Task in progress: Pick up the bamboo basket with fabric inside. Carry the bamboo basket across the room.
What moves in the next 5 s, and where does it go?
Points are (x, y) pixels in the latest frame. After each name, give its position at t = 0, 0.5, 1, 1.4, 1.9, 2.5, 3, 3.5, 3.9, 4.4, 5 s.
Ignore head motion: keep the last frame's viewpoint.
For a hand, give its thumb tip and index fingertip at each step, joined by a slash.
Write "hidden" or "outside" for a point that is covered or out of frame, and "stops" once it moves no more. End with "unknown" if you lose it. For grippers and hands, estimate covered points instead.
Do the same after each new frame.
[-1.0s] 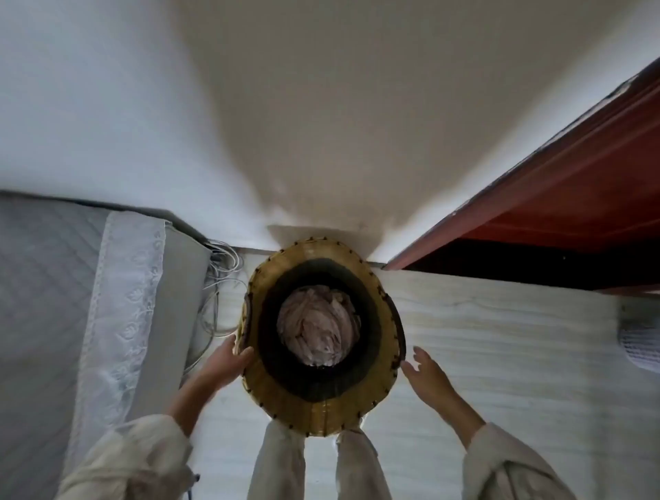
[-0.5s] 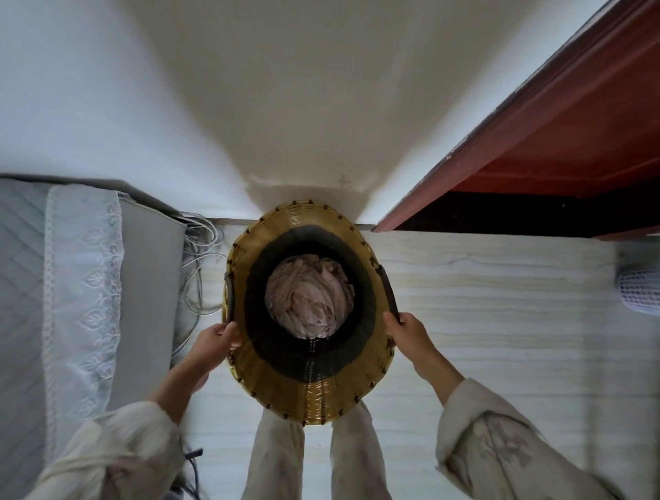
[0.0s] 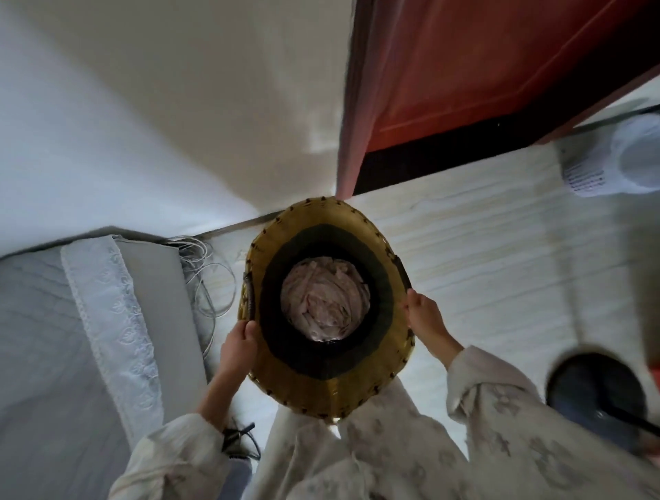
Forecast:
woven bamboo basket with pink fabric: (326, 308) (414, 346) outside outside outside outside outside outside outside outside outside
left hand: (252, 322)/(258, 333) (340, 315)/(336, 327) (501, 434)/(480, 437) outside outside outside outside outside outside outside outside
right hand: (410, 289)/(400, 311) (480, 414)/(458, 428) outside outside outside outside outside outside outside outside outside

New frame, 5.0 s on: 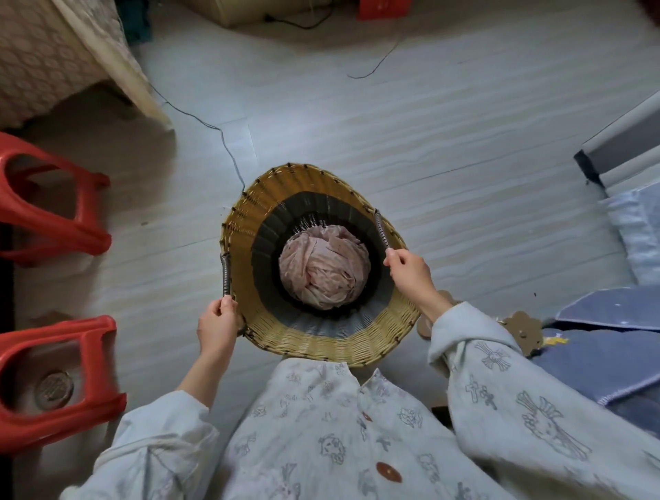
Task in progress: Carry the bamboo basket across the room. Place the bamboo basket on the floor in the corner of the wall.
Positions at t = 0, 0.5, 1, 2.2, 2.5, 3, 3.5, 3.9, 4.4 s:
woven bamboo basket with pink fabric: (321, 265) (371, 164) (457, 78) outside outside outside outside outside outside
left hand: (224, 297)/(236, 301) (294, 168)/(302, 179) (383, 76)/(386, 90) outside outside outside outside outside outside
right hand: (391, 247)/(382, 263) (442, 164)/(432, 178) (519, 85)/(510, 100) outside outside outside outside outside outside

